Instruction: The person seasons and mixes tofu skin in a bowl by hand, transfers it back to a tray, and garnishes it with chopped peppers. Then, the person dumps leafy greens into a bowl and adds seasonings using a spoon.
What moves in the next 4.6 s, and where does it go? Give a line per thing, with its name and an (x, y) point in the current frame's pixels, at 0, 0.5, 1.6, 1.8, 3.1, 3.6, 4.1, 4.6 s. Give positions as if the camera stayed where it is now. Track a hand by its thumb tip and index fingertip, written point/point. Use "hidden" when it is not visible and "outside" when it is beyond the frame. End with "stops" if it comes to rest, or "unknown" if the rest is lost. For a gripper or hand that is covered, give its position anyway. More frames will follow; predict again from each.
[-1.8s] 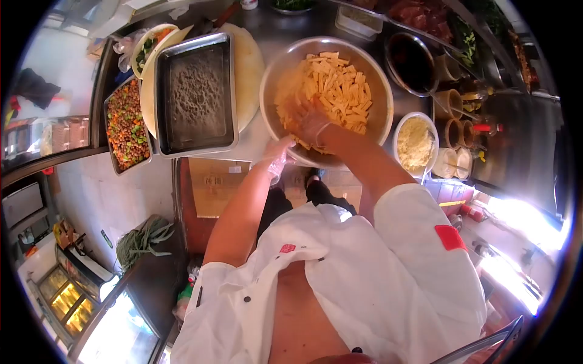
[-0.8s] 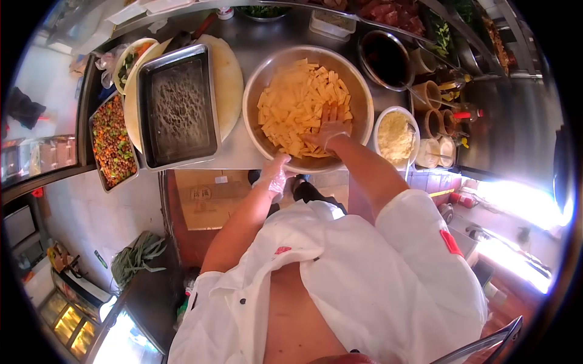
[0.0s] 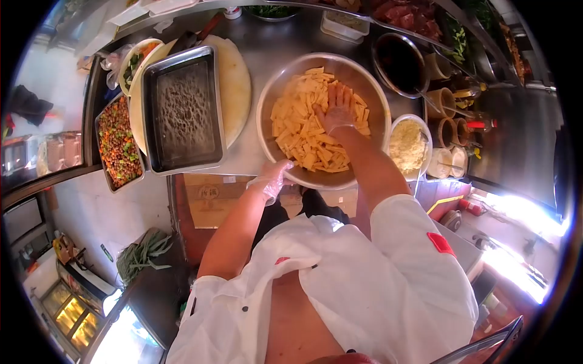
large round steel mixing bowl: (323, 121) (327, 122) (311, 135) (312, 133) (308, 115) (308, 116) (301, 120) (317, 123)
pile of tofu skin strips: (319, 119) (324, 122) (306, 134) (304, 137) (301, 121) (303, 116) (301, 128) (311, 118)
left hand: (290, 161)/(290, 162) (300, 167)/(300, 164) (284, 183)/(281, 183) (284, 176)/(281, 178) (283, 160)/(280, 162) (282, 166)/(281, 166) (271, 166)/(272, 168) (286, 171)/(285, 171)
right hand: (318, 104)/(333, 83) (293, 90)/(311, 69) (308, 158)/(303, 153) (310, 178)/(306, 174) (316, 160)/(315, 158) (309, 161)/(308, 159) (299, 89)/(295, 86) (309, 141)/(315, 142)

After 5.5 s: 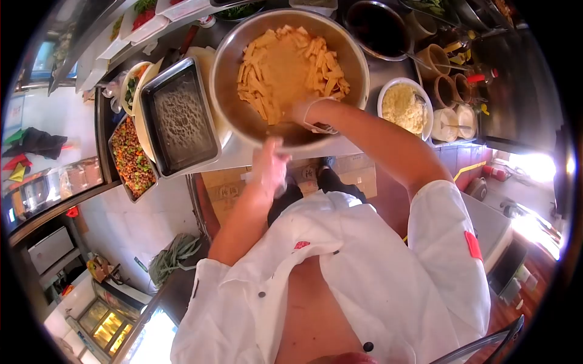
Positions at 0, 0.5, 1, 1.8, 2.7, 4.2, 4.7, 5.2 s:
large round steel mixing bowl: (290, 80) (295, 91) (297, 89) (282, 95) (83, 157) (77, 159) (76, 161) (72, 161)
pile of tofu skin strips: (291, 75) (289, 91) (297, 84) (286, 99) (89, 161) (158, 128) (128, 142) (60, 203)
left hand: (279, 144)/(279, 144) (283, 143)/(283, 143) (251, 121)/(245, 119) (228, 132)/(225, 130) (75, 179)/(71, 166) (88, 194)/(79, 184) (86, 201)/(84, 206) (76, 204)/(65, 193)
right hand: (301, 121)/(298, 117) (300, 122)/(306, 122) (298, 93)/(298, 80) (339, 40)/(346, 51) (175, 93)/(175, 107) (181, 113)/(194, 102) (155, 137)/(155, 115) (87, 162)/(82, 157)

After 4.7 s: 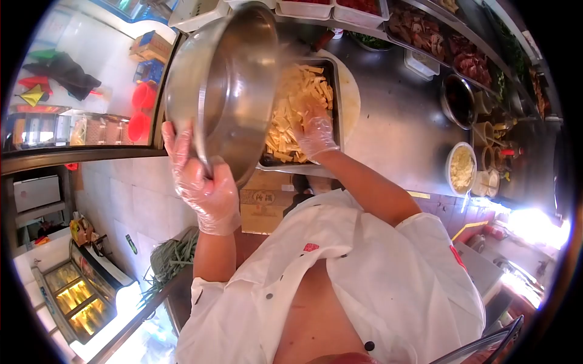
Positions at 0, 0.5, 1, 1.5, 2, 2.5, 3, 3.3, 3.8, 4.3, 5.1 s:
large round steel mixing bowl: (224, 95) (219, 89) (241, 83) (249, 76) (271, 59) (261, 65) (268, 72) (268, 71) (286, 60) (269, 70) (215, 101)
pile of tofu skin strips: (299, 113) (333, 148) (333, 148) (333, 148) (333, 148) (333, 148) (333, 148) (333, 148) (333, 148) (302, 129) (288, 142)
left hand: (208, 161)/(206, 168) (179, 157)/(170, 131) (187, 145)/(184, 118) (192, 139)/(192, 115) (219, 120)/(208, 87) (209, 127)/(208, 107) (209, 130)/(208, 114) (216, 129)/(216, 112) (224, 140)/(221, 147) (229, 161)/(224, 166) (189, 195)/(177, 200)
right hand: (294, 121)/(301, 99) (242, 106)/(230, 95) (269, 65)/(268, 59) (262, 30)/(253, 19) outside/(223, 11) (201, 90)/(196, 81) (265, 69)/(266, 63) (299, 39)/(298, 38) (295, 100)/(280, 86) (305, 105)/(283, 119) (290, 88)/(296, 85)

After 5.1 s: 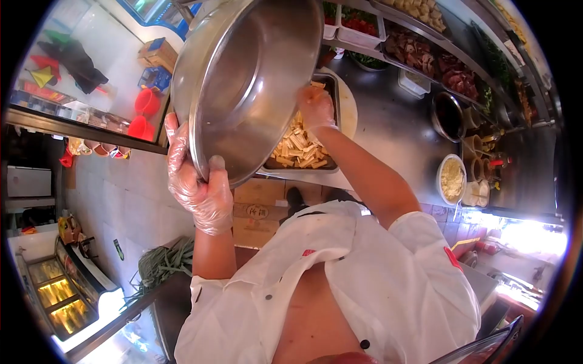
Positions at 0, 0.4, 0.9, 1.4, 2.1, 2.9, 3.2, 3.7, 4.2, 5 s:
large round steel mixing bowl: (247, 84) (230, 79) (194, 114) (389, 151) (396, 156) stops
pile of tofu skin strips: (300, 132) (300, 124) (297, 126) (299, 121) (299, 121) (299, 121) (299, 121) (299, 121) (297, 135) (313, 126)
rectangular steel tray: (301, 126) (301, 126) (301, 126) (301, 126) (301, 126) (301, 126) (301, 126) (300, 123) (298, 138) (315, 130)
left hand: (213, 160)/(205, 158) (208, 143)/(201, 129) (180, 186)/(159, 165) (364, 153)/(363, 142) (376, 158)/(374, 150) (313, 119)/(311, 115) (297, 111)/(295, 108) (267, 150)/(261, 152) (266, 167)/(267, 163) (277, 165)/(277, 156)
right hand: (299, 92)/(304, 92) (290, 130)/(293, 129) (316, 98)/(320, 87) (449, 113)/(433, 113) (392, 100)/(371, 100) (330, 73)/(312, 76) (352, 76)/(334, 76) (402, 126)/(390, 125) (415, 156)/(409, 156) (389, 167)/(392, 168)

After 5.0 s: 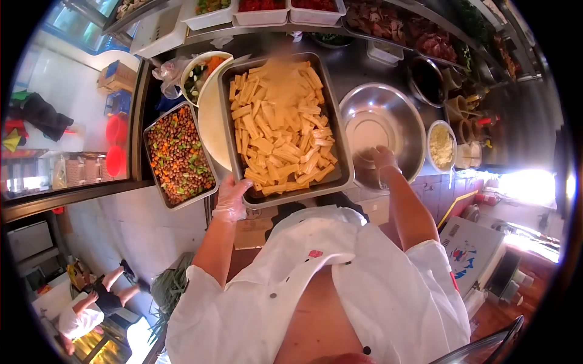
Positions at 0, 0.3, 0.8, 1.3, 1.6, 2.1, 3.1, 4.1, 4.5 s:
large round steel mixing bowl: (381, 136) (379, 137) (391, 125) stops
rectangular steel tray: (284, 130) (278, 129) (278, 119) stops
handful of chopped green peppers: hidden hidden hidden hidden hidden hidden (310, 13) (278, 115) (283, 112)
left hand: (250, 182)/(249, 172) (250, 171)/(252, 165) (250, 164)/(242, 161) (339, 30)/(333, 4) (347, 38)/(338, 14) (314, 3)/outside outside/(320, 3) (280, 123)/(279, 118) (274, 100)/(276, 98)
right hand: (373, 149)/(376, 148) (367, 160)/(377, 141) (374, 159)/(388, 132) (380, 149)/(394, 122) (388, 140)/(398, 113) (384, 135)/(395, 111) (380, 136)/(394, 111) (377, 141)/(393, 118) (378, 140)/(394, 119)

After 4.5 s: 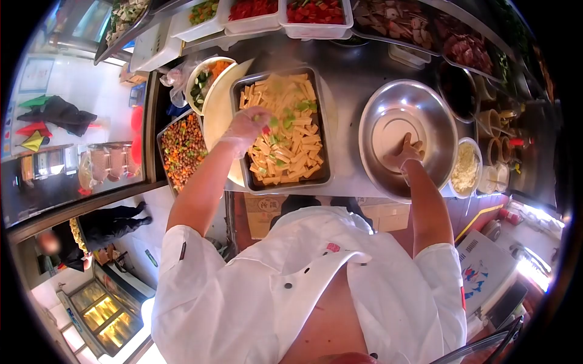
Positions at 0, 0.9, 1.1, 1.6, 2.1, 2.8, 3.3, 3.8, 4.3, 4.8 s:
handful of chopped red peppers: hidden hidden hidden hidden (311, 9) (270, 83) (267, 131) (273, 131) (277, 137) (279, 133)
left hand: (268, 119)/(270, 116) (283, 150)/(288, 129) (288, 95)/(292, 80) (352, 32)/outside (327, 2)/(325, 4) (272, 68)/(276, 67) (269, 129)/(270, 127) (267, 119)/(266, 117) (257, 155)/(256, 147) (267, 109)/(265, 112)

